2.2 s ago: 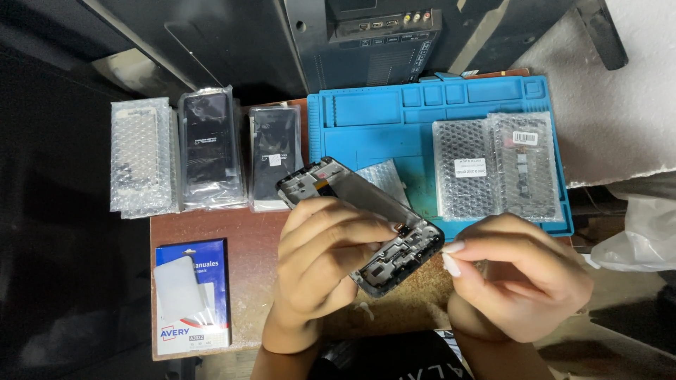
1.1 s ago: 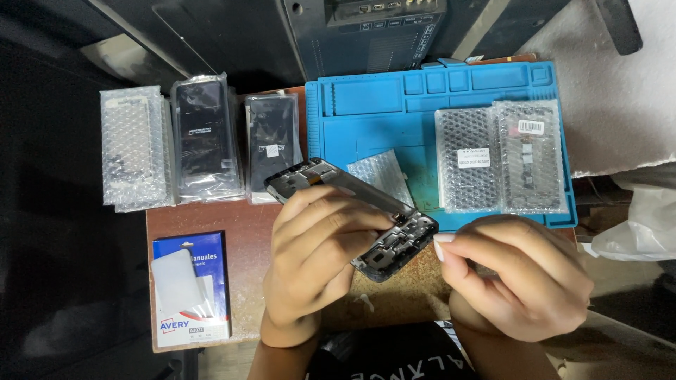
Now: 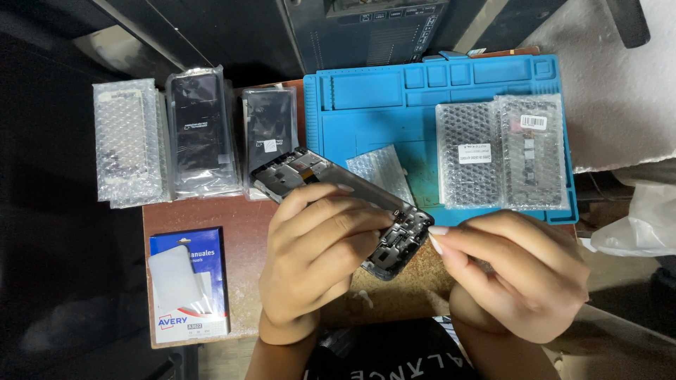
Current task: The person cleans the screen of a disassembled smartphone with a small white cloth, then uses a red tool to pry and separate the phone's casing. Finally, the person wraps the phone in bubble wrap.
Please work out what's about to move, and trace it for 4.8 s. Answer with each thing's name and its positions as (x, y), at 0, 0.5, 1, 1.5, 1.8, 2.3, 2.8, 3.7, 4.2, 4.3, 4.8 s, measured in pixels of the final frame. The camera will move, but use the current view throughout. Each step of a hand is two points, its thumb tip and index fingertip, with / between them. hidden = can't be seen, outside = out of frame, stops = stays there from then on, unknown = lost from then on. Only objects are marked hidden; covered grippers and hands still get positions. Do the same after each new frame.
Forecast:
black smartphone screen assembly: (343, 212) (383, 238) (389, 203) (365, 230) (370, 254) (368, 260) (365, 251) (345, 243) (342, 243) (342, 242) (337, 235)
left hand: (362, 243)/(372, 247) (362, 254)/(367, 252) (390, 212)/(378, 139) (385, 267)/(403, 166) (386, 291)/(422, 199) (384, 292)/(420, 207) (379, 286)/(414, 201) (374, 251)/(372, 180) (363, 237)/(360, 175) (363, 236)/(361, 177) (360, 238)/(355, 178)
right hand: (444, 228)/(440, 234) (458, 283)/(464, 267) (428, 237)/(429, 235) (412, 284)/(413, 279) (398, 323)/(397, 308) (402, 327)/(399, 317) (403, 334)/(398, 321) (400, 307)/(403, 300) (404, 305)/(408, 300) (404, 301)/(408, 297) (396, 294)/(400, 289)

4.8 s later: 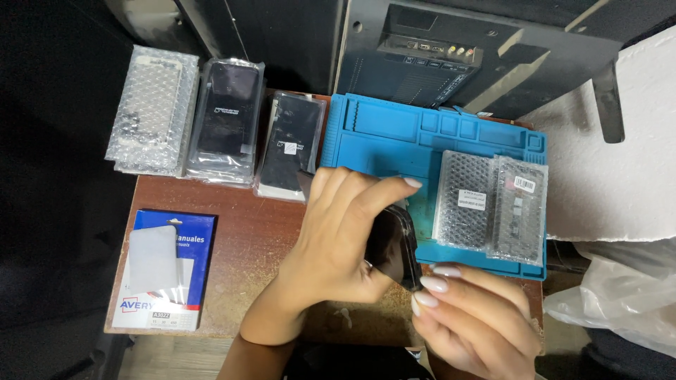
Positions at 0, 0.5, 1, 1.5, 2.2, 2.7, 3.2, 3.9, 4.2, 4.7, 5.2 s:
black smartphone screen assembly: (377, 235) (383, 243) (378, 244) (383, 238) (383, 244) (388, 249) (384, 247) (358, 236) (356, 237) (352, 238) (380, 239)
tiny red sticker: hidden hidden hidden hidden (454, 312) (455, 311) (435, 303) (421, 301) (421, 300) stops
left hand: (395, 243)/(409, 186) (401, 245)/(414, 194) (398, 246)/(413, 196) (402, 245)/(419, 194) (398, 252)/(416, 196) (410, 259)/(419, 203) (400, 262)/(425, 205) (366, 261)/(423, 217) (363, 246)/(421, 220) (385, 226)/(418, 231) (405, 241)/(427, 208)
right hand: (416, 302)/(423, 297) (420, 313)/(425, 304) (420, 311)/(422, 310) (416, 308)/(426, 302) (441, 305)/(447, 301) (453, 308)/(443, 289) (437, 306)/(432, 287) (422, 306)/(420, 287) (422, 308)/(418, 289) (429, 303)/(435, 279) (414, 299)/(423, 284)

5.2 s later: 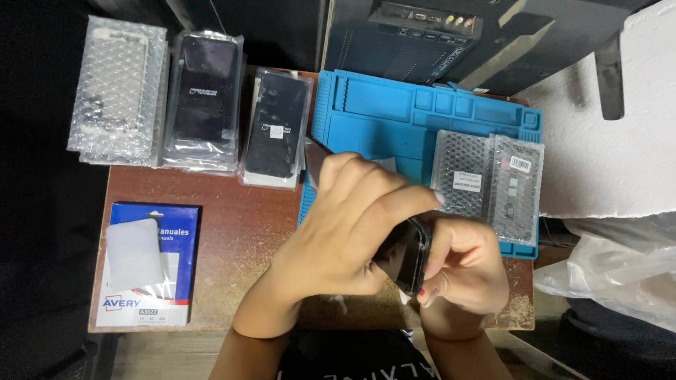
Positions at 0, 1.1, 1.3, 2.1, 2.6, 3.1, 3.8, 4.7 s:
black smartphone screen assembly: (378, 232) (378, 233) (380, 234) (371, 234) (380, 237) (378, 239) (376, 237) (396, 252)
tiny red sticker: (421, 292) hidden hidden hidden hidden hidden (435, 298) hidden
left hand: (407, 235)/(430, 198) (416, 249)/(427, 206) (414, 245)/(430, 208) (415, 289)/(415, 203) (405, 243)/(424, 207) (414, 248)/(421, 206) (397, 240)/(419, 200) (408, 267)/(436, 205)
right hand: (416, 296)/(425, 278) (432, 293)/(431, 286) (428, 296)/(434, 288) (435, 286)/(437, 278) (437, 298)/(443, 285) (441, 297)/(441, 288) (437, 298)/(440, 289) (443, 293)/(443, 295)

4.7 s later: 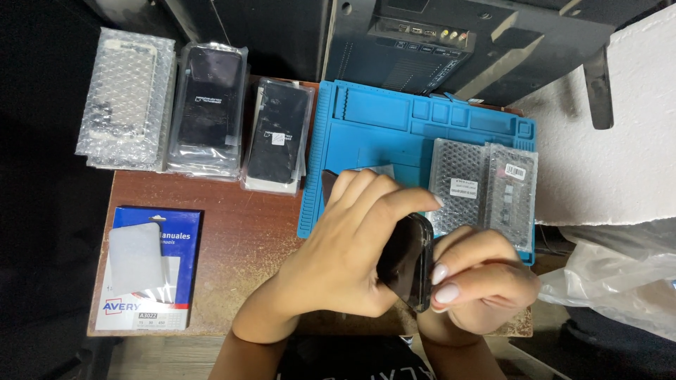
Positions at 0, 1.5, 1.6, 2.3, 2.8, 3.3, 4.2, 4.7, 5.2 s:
black smartphone screen assembly: (393, 250) (397, 277) (397, 278) (445, 244) (439, 238) (442, 239) (442, 229) (438, 232) (434, 243)
tiny red sticker: hidden (396, 294) (397, 295) (438, 251) hidden hidden (435, 251) (429, 252) (427, 255)
left hand: (404, 265)/(431, 204) (382, 310)/(448, 246) (401, 305)/(471, 275) (436, 260)/(437, 242) (435, 261)/(442, 250) (432, 264)/(442, 253) (425, 261)/(430, 248) (420, 255)/(423, 246) (396, 236)/(417, 221)
right hand: (437, 288)/(438, 291) (407, 294)/(422, 258) (415, 293)/(419, 265) (436, 252)/(458, 243) (430, 254)/(451, 244) (432, 254)/(450, 244) (429, 243)/(446, 243) (428, 245)/(444, 245) (429, 255)/(451, 243)

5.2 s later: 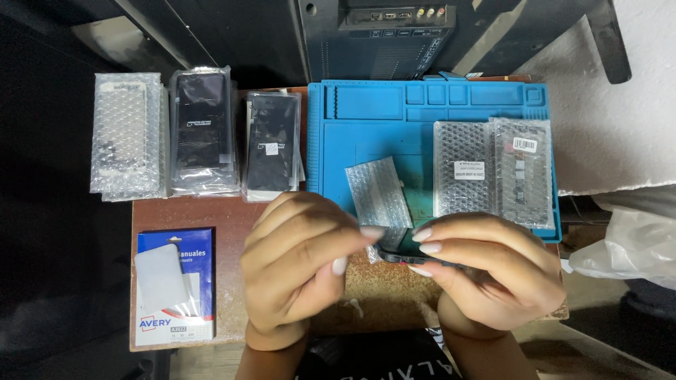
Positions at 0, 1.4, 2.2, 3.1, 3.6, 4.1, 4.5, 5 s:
black smartphone screen assembly: (410, 246) (430, 255) (426, 250) (428, 250) (415, 239) (368, 272) (329, 312) (350, 313)
left hand: (344, 253)/(374, 232) (400, 271)/(413, 255) (410, 258)/(406, 249) (405, 256)/(404, 245) (327, 210)/(333, 231) (364, 355)/(404, 241) (353, 319)/(358, 296) (360, 310)/(362, 302)
right hand: (406, 259)/(427, 245) (417, 259)/(435, 246) (414, 257)/(432, 244) (419, 262)/(439, 247) (422, 249)/(439, 234) (370, 281)/(381, 270) (366, 243)/(356, 240) (331, 211)/(328, 212)

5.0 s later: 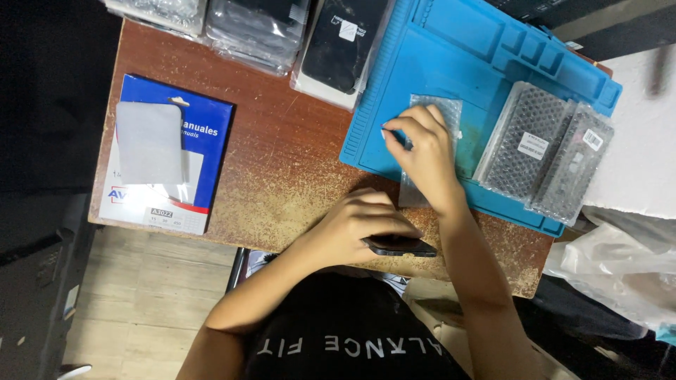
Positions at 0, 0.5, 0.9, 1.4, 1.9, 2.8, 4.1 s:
black smartphone screen assembly: (398, 245) (400, 245) (399, 252) (406, 249) (404, 246) (400, 274) (409, 277)
tiny red sticker: hidden hidden hidden hidden (452, 242) (426, 278) hidden
left hand: (410, 246)/(417, 238) (411, 243)/(416, 232) (417, 256)/(419, 236) (425, 257)/(428, 237) (426, 260)/(421, 230) (424, 281)/(404, 267) (422, 283)/(408, 269)
right hand: (387, 129)/(387, 128) (391, 121)/(389, 128) (435, 186)/(434, 184) (460, 238)/(452, 235) (472, 237)/(453, 240) (468, 275)/(431, 277) (466, 293)/(429, 281)

